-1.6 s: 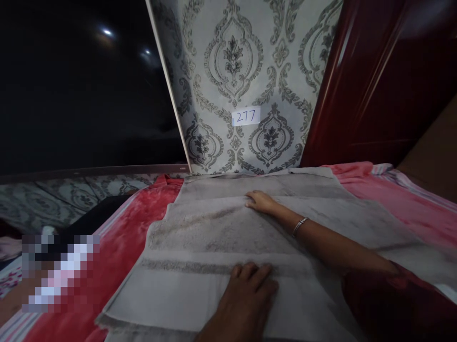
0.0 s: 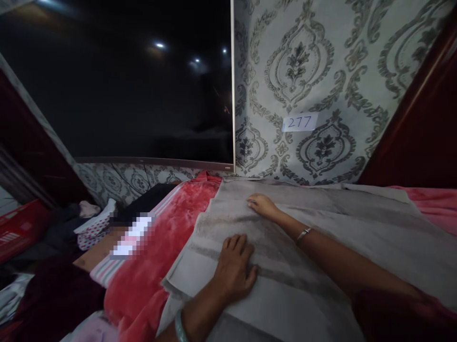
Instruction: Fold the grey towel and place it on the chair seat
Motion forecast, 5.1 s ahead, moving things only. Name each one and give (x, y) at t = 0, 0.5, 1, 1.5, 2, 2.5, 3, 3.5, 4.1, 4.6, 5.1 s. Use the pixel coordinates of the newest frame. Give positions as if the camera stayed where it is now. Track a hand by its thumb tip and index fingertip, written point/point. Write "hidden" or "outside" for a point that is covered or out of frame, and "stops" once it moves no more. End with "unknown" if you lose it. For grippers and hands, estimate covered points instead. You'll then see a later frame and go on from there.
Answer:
grey towel: (314, 249) (307, 242) (307, 239) (309, 239) (308, 238) (314, 258) (314, 258) (314, 258) (305, 252) (310, 248) (299, 243)
left hand: (257, 272)/(258, 252) (256, 275)/(255, 250) (260, 276)/(253, 244) (260, 275)/(251, 241) (228, 254)/(221, 231) (227, 252)/(216, 230) (228, 244)/(218, 225) (237, 243)/(235, 225) outside outside outside
right hand: (249, 204)/(245, 201) (238, 198)/(236, 201) (222, 199)/(223, 201) (219, 200)/(220, 200) (214, 201)/(217, 200) (219, 208)/(217, 200) (274, 228)/(270, 212) (302, 274)/(291, 248) outside outside (407, 227)/(393, 216)

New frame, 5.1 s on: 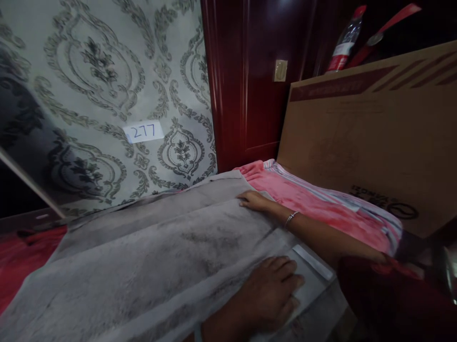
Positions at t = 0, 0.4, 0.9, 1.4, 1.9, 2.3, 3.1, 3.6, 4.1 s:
grey towel: (184, 266) (178, 266) (181, 267) (180, 263) (181, 272) (177, 281) (171, 281) (180, 282) (180, 282)
left hand: (302, 308)/(309, 283) (304, 309)/(310, 285) (303, 309)/(310, 282) (303, 308)/(308, 280) (297, 297)/(294, 291) (282, 329)/(283, 300) (273, 328)/(278, 296) (255, 294)/(259, 279) (189, 247)/(184, 232)
right hand: (241, 205)/(235, 199) (237, 196)/(236, 197) (248, 194)/(248, 195) (255, 193)/(255, 193) (245, 191)/(241, 191) (211, 211)/(208, 210) (199, 216)/(199, 215) (207, 216)/(202, 209) (229, 227)/(226, 214)

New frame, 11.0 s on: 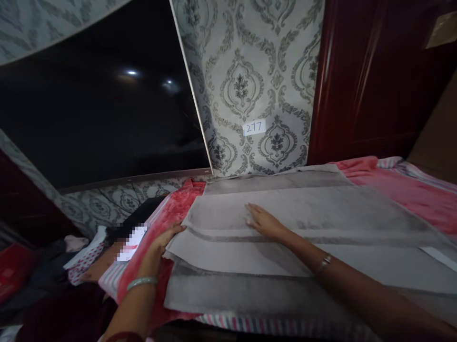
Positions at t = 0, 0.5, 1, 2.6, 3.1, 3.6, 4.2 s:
grey towel: (286, 226) (282, 224) (301, 228) stops
left hand: (187, 227)/(190, 225) (207, 208)/(211, 198) (279, 227)/(283, 215) (247, 222)/(239, 208) (251, 226)/(242, 207) (252, 226)/(240, 208) (249, 221)/(238, 207)
right hand: (246, 222)/(243, 207) (239, 211)/(238, 206) (275, 210)/(266, 209) (290, 213)/(285, 202) (298, 230)/(294, 211) (265, 203)/(264, 192) (270, 198)/(272, 190)

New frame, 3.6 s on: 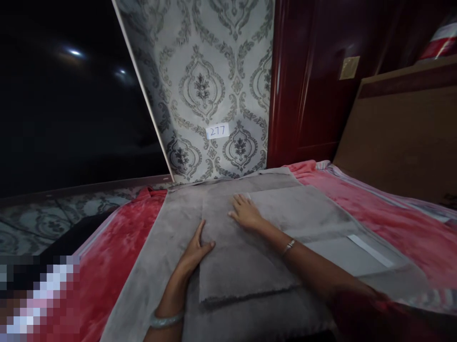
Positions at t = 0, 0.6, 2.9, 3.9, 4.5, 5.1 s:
right hand: (229, 213)/(229, 200) (235, 206)/(237, 197) (263, 209)/(258, 201) (269, 230)/(267, 212) (245, 219)/(236, 210) (215, 214)/(210, 205)

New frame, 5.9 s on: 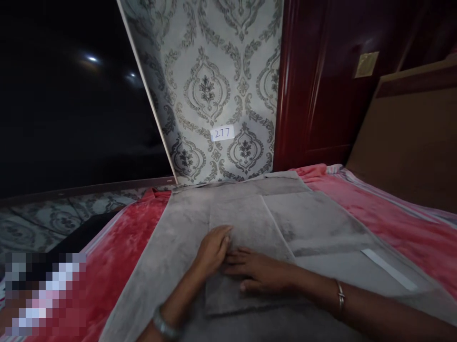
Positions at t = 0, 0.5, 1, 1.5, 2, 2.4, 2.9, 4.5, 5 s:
grey towel: (274, 239) (274, 239) (274, 239) (274, 239) (277, 236) (278, 235) (281, 236) (260, 229) (255, 228)
left hand: (228, 238)/(236, 230) (247, 213)/(249, 205) (246, 210)/(247, 202) (275, 228)/(270, 211) (274, 226)/(269, 211) (274, 226)/(270, 211) (274, 227)/(270, 211) (229, 200)/(247, 201) (234, 202)/(235, 195)
right hand: (238, 288)/(221, 266) (251, 251)/(241, 231) (291, 337)/(262, 288) (421, 263)/(401, 249) (399, 259)/(397, 251) (394, 252)/(391, 245) (389, 245)/(385, 242) (252, 278)/(233, 262) (259, 277)/(235, 255)

